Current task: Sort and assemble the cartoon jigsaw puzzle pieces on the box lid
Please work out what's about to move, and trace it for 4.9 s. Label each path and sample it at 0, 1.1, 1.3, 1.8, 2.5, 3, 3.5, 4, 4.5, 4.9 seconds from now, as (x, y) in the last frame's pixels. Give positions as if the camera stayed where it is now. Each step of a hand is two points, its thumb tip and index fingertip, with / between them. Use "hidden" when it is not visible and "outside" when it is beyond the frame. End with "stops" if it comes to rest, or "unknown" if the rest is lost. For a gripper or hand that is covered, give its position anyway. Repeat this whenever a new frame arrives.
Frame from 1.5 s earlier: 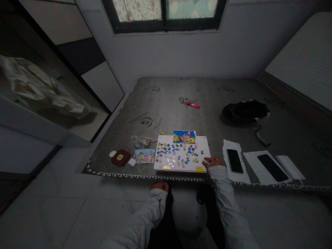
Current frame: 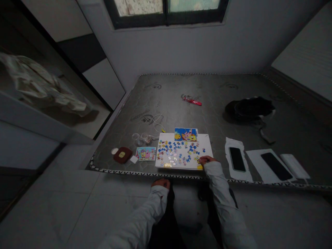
right hand: (200, 160)/(200, 159) (199, 159)/(199, 157) (198, 161)/(197, 157) (197, 160)/(198, 157) (200, 160)/(201, 159) (200, 161)/(200, 161) (199, 161)/(199, 159) (200, 157)/(199, 154) (190, 153)/(190, 152) (191, 154)/(191, 153)

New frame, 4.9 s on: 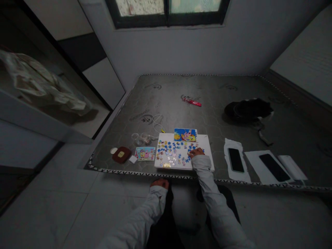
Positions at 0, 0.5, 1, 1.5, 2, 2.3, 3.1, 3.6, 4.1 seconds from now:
yellow patterned puzzle piece: hidden (189, 155) (197, 154) (195, 160) (198, 161) stops
right hand: (190, 154)/(190, 153) (190, 155)/(190, 154) (198, 155)/(197, 155) (194, 159)/(194, 159) (200, 158)/(202, 159) (202, 160)/(201, 158) (202, 163)/(202, 161) (201, 162)/(201, 161) (200, 165)/(199, 163)

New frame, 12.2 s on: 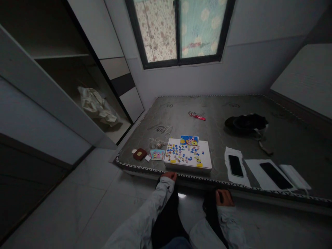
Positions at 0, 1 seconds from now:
left hand: (177, 175)/(174, 176) (183, 162)/(181, 159)

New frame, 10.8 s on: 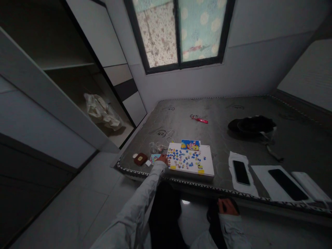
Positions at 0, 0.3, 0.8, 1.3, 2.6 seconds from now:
small multicolored puzzle piece: (168, 158) (168, 160) (168, 162) (169, 164) (170, 165)
left hand: (169, 161)/(167, 157) (168, 164)/(166, 160) (167, 167)/(166, 162) (170, 169)/(168, 165) (170, 168)/(168, 164)

